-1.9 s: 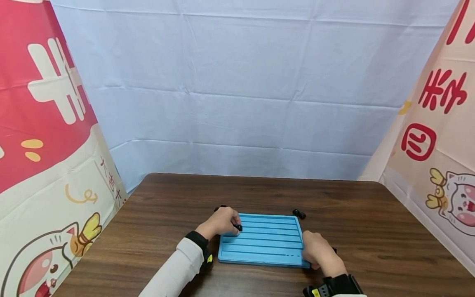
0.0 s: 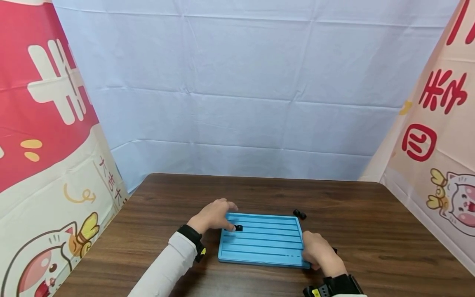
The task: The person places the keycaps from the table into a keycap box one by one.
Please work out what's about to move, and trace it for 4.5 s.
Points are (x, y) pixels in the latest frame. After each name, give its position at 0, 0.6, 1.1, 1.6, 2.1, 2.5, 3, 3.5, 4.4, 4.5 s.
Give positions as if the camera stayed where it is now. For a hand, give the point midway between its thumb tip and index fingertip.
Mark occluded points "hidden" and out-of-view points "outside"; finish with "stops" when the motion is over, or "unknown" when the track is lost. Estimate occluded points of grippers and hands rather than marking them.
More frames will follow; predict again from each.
left hand: (242, 219) (231, 213) (228, 209) (228, 210) (226, 212) (225, 212) (225, 212) (226, 207) (230, 210) (231, 211)

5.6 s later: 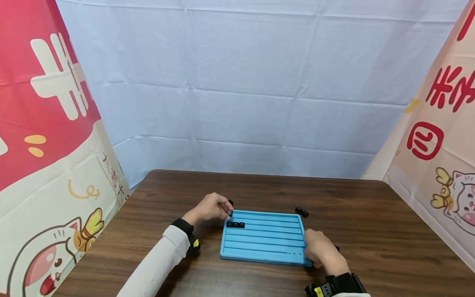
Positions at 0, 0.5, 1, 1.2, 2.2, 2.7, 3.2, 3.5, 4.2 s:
black keycap: (230, 213) (232, 213) (235, 213) (238, 214) (248, 221) stops
left hand: (236, 215) (237, 215) (242, 215) (244, 216) (254, 223) stops

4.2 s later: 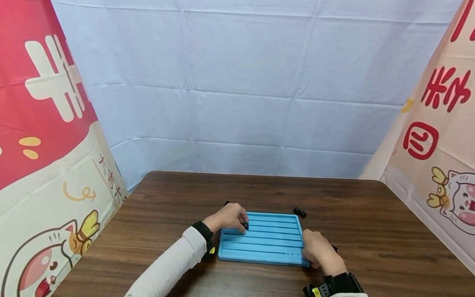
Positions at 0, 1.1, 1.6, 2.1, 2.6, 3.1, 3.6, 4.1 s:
left hand: (252, 228) (252, 220) (250, 214) (244, 204) (242, 201) (240, 204) (234, 204) (235, 204)

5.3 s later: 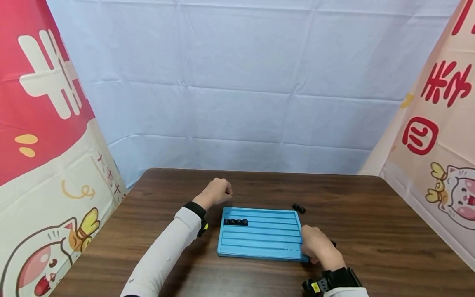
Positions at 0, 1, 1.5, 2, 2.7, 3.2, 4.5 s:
black keycap: hidden (232, 200) (234, 203) (237, 206) (240, 214) (243, 217) (245, 219)
left hand: (236, 196) (240, 203) (241, 205) (244, 209) (247, 217) (251, 221) (253, 221)

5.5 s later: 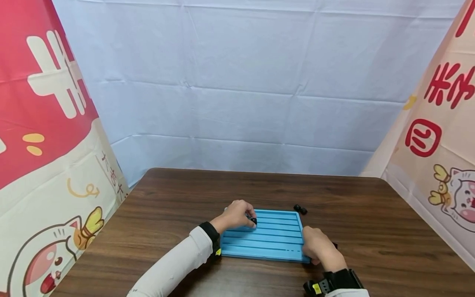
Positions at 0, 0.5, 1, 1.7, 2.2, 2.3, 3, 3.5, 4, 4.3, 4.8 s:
left hand: (261, 223) (261, 224) (259, 225) (259, 225) (258, 225) (259, 226) (259, 216) (251, 211) (244, 214) (243, 214) (239, 213)

